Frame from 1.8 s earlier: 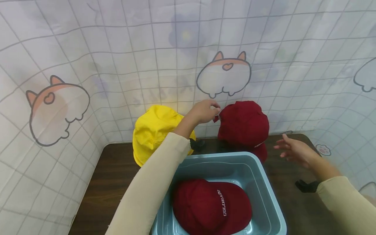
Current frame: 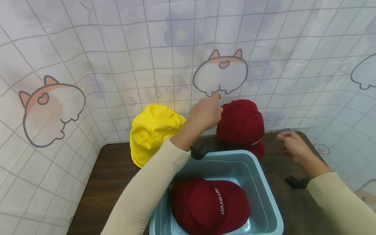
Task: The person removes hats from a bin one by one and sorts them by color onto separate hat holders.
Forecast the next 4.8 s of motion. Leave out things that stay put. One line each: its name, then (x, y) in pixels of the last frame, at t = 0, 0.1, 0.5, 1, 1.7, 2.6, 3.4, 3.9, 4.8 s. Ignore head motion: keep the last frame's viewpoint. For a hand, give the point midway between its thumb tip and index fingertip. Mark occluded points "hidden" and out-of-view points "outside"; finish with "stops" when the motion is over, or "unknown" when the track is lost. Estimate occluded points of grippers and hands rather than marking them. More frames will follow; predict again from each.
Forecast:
dark red baseball cap with white lettering: (208, 206) (208, 206) (208, 206) (208, 206) (207, 213) (206, 212) (202, 207) (202, 198) (219, 142)
left hand: (219, 105) (218, 105) (188, 134) (161, 171) (162, 175) stops
right hand: (272, 134) (274, 125) (240, 123) (187, 172) (178, 205) (183, 200) (195, 192) (204, 175) (232, 114)

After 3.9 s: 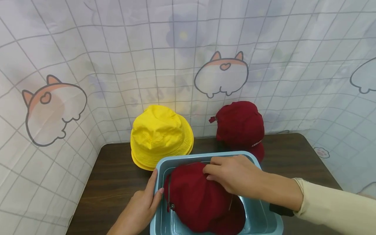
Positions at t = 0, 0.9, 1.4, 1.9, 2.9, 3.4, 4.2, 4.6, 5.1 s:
dark red baseball cap with white lettering: (203, 198) (221, 142) (244, 110) (256, 103) (247, 122) (246, 125) stops
left hand: (163, 176) (164, 176) (163, 176) (163, 176) (163, 176) (163, 175) (164, 172) (171, 155) (203, 107)
right hand: (205, 176) (234, 115) (262, 80) (265, 77) (253, 98) (256, 105) (255, 111) (275, 108) (279, 129)

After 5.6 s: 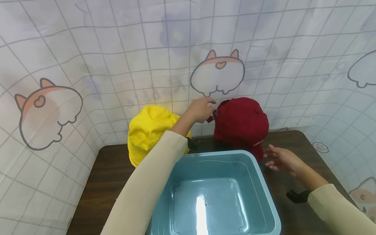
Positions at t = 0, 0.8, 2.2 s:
left hand: (214, 106) (221, 114) unknown
right hand: (263, 146) (257, 152) unknown

